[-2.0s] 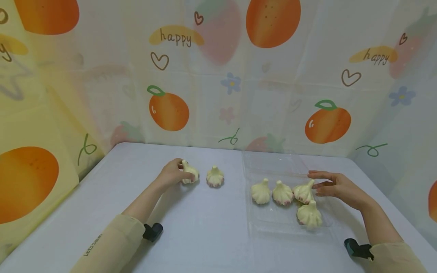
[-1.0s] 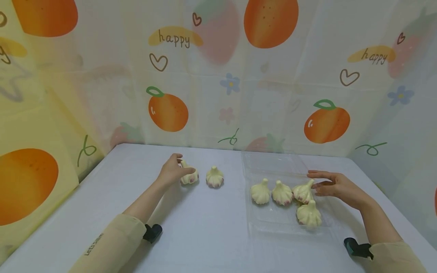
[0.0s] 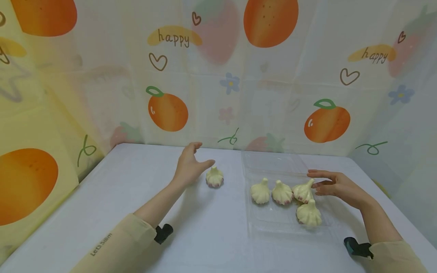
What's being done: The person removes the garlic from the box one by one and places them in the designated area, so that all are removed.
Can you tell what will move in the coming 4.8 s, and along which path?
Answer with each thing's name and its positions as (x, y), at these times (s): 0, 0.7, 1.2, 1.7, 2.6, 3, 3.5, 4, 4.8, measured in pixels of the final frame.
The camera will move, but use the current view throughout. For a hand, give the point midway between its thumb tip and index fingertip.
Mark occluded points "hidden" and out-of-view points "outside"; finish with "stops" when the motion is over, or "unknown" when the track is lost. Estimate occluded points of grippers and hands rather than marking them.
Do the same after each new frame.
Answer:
left hand: (204, 152) (238, 164) (263, 177) (285, 190) (307, 199) (309, 201) (310, 209) (308, 213) (309, 215)

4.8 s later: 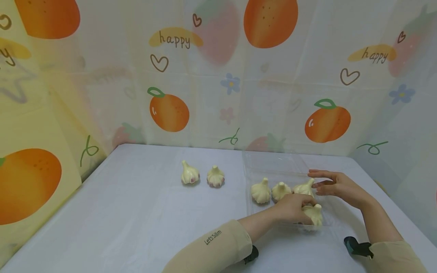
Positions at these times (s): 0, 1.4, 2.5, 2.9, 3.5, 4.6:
white garlic bulb: (313, 215) (311, 213) (269, 177) (239, 163) (205, 156) (166, 153)
left hand: (310, 215) (310, 207) (266, 170) (234, 157) (200, 151) (160, 147)

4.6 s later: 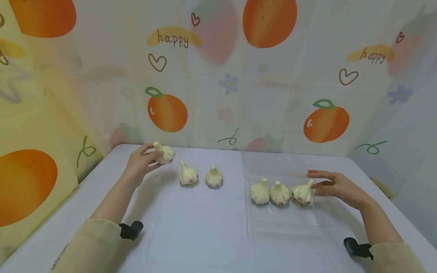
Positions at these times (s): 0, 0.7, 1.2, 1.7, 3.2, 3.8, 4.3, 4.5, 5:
white garlic bulb: (164, 154) (162, 168) (163, 173) stops
left hand: (158, 148) (159, 162) (160, 167) (162, 168) (153, 158) (160, 147) (182, 147) (196, 150) (225, 159)

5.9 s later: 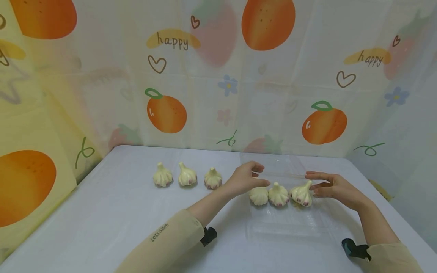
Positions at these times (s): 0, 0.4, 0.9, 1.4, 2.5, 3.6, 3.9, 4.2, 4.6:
white garlic bulb: (259, 196) (259, 196) (259, 196) (259, 196) (260, 194) (256, 183) (251, 180) (242, 183) (231, 186)
left hand: (263, 176) (265, 178) (262, 182) (260, 185) (261, 183) (256, 172) (250, 170) (241, 172) (230, 176)

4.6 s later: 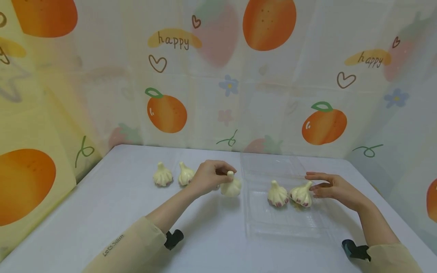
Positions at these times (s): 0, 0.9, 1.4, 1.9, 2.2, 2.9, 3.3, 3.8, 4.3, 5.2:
white garlic bulb: (231, 186) (214, 192) (209, 195) (210, 199) stops
left hand: (231, 175) (215, 182) (210, 184) (211, 188) (211, 189) (212, 189) (211, 186) (215, 179) (227, 174) (258, 181)

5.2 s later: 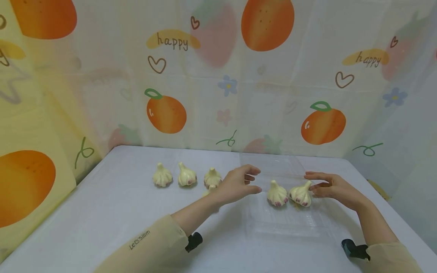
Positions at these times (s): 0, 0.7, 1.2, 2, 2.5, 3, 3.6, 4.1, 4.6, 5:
white garlic bulb: (277, 195) (277, 195) (277, 195) (279, 194) (280, 194) (281, 195) (282, 195) (284, 193) (281, 186) (275, 181)
left hand: (257, 180) (268, 184) (270, 186) (273, 192) (275, 193) (276, 194) (275, 194) (279, 194) (276, 187) (270, 181)

